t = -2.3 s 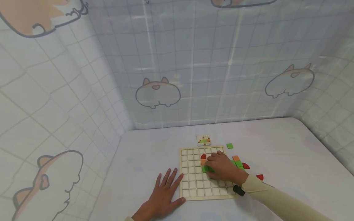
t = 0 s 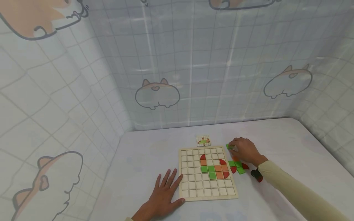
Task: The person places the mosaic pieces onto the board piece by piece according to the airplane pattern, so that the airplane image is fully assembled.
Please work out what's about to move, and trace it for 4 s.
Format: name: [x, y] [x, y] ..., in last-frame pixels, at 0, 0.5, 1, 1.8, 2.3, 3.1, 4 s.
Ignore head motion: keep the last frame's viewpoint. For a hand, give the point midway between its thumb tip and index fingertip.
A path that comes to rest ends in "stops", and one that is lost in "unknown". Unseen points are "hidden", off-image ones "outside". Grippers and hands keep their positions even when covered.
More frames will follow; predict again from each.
green square tile: [229, 147] [230, 147] [222, 151] [209, 173] [207, 178] stops
right hand: [226, 151] [225, 151] [217, 156] [202, 176] [200, 182] [203, 181] [225, 172]

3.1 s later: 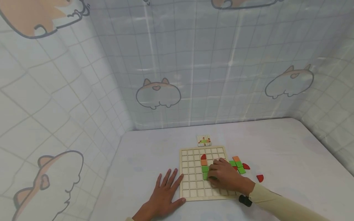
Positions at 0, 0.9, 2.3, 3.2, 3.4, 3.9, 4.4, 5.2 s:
orange square tile: [236, 159] hidden [241, 156] [245, 154] [240, 154] [228, 161] [214, 173] [207, 184]
right hand: [204, 181] [226, 172] [237, 160] [241, 158] [236, 159] [223, 165] [210, 177] [204, 187]

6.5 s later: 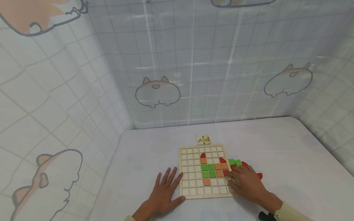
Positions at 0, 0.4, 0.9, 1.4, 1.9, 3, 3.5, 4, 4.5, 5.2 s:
red quarter-circle tile: [260, 176] [259, 176] [258, 177] [254, 178] [253, 177] [233, 180] [215, 187] [208, 190] stops
right hand: [224, 181] [239, 177] [252, 181] [253, 182] [249, 183] [229, 183] [210, 188] [202, 191] [202, 194] [205, 193]

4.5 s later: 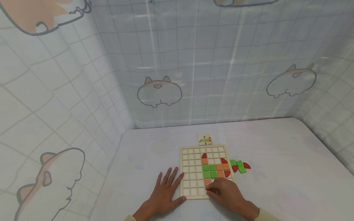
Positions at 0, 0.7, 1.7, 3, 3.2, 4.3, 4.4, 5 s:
green square tile: [242, 170] [242, 170] [241, 170] [242, 177] [241, 175] [205, 168] [203, 168] [199, 169]
right hand: [203, 194] [206, 194] [235, 176] [239, 182] [237, 178] [199, 170] [197, 171] [195, 173]

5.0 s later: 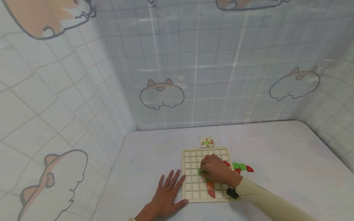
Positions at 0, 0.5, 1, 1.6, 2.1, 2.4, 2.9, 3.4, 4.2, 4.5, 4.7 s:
red quarter-circle tile: [249, 169] [249, 169] [249, 169] [250, 169] [250, 169] [249, 170] [248, 168] [241, 163] [206, 167] [198, 168] [195, 170]
right hand: [197, 176] [198, 176] [205, 176] [225, 175] [243, 172] [248, 175] [246, 173] [237, 166] [201, 170] [193, 171] [190, 172]

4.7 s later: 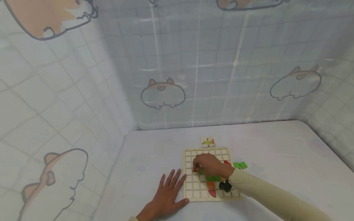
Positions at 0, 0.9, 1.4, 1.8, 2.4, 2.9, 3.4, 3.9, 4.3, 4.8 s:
green square tile: [243, 165] [243, 165] [243, 165] [243, 165] [243, 166] [243, 165] [240, 164] [226, 170] [213, 177] [202, 178]
right hand: [191, 172] [192, 171] [209, 172] [227, 170] [243, 171] [242, 171] [238, 169] [222, 175] [207, 180] [198, 183]

